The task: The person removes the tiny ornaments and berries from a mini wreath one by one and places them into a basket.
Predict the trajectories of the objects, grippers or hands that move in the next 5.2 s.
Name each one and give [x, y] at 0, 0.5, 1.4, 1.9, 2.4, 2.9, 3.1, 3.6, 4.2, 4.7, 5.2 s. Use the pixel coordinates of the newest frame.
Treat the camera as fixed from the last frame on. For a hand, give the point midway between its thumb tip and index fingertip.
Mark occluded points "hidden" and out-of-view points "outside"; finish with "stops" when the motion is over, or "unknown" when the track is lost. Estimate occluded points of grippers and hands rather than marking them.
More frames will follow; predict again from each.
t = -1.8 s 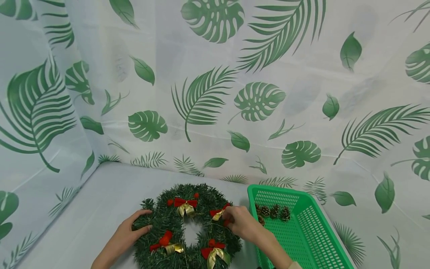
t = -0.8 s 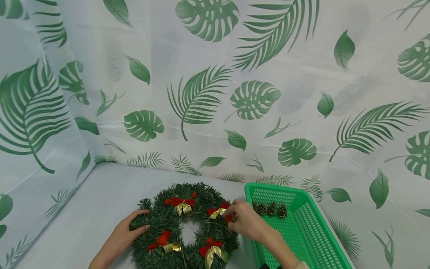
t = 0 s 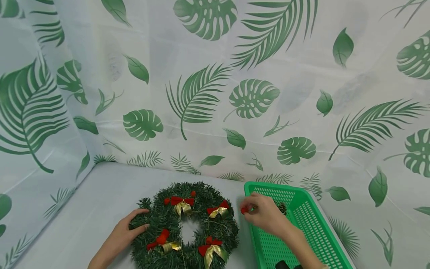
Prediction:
red berry ornament: [244, 211] [255, 210] [265, 215] [264, 219] stops
right hand: [250, 212] [260, 210] [270, 215] [270, 219] [269, 221] [271, 218] [271, 216] [271, 216] [266, 221] [258, 230] [240, 239]

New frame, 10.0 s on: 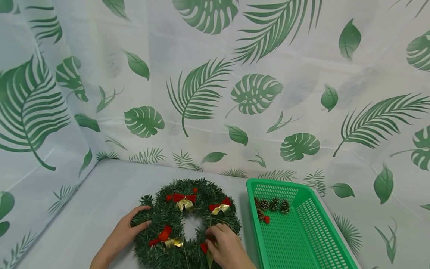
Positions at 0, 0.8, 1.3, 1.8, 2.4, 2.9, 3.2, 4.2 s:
small red berry ornament: hidden hidden [216, 238] [226, 234] [238, 229] [252, 221] [258, 216] [269, 209]
right hand: [213, 240] [215, 240] [220, 239] [229, 234] [242, 229] [256, 223] [262, 217] [274, 210]

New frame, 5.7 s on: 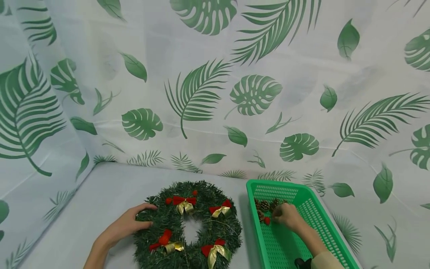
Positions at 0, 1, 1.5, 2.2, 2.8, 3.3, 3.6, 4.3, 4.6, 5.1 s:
right hand: [278, 217] [278, 210] [270, 208] [251, 209] [229, 214] [216, 219] [208, 221] [187, 229] [177, 233] [169, 240]

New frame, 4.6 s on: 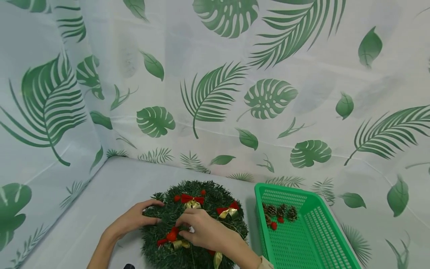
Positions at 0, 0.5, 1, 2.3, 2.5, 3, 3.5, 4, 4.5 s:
red berry ornament: [171, 236] [171, 236] [172, 235] [193, 232] [197, 230] [212, 224] [232, 217] [246, 214] [259, 212]
right hand: [185, 230] [177, 237] [177, 237] [196, 236] [200, 235] [215, 228] [237, 220] [251, 217] [264, 215]

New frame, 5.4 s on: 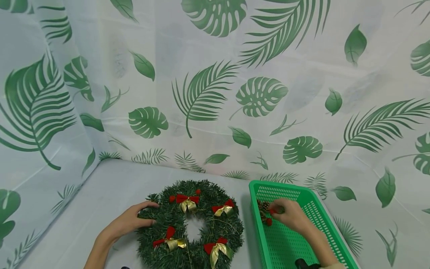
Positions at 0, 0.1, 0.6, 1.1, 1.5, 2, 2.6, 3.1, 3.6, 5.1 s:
red berry ornament: [272, 211] [273, 212] [275, 217] stops
right hand: [277, 212] [278, 213] [281, 217] [278, 219] [278, 219] [279, 218] [275, 210] [266, 202] [255, 195] [224, 189]

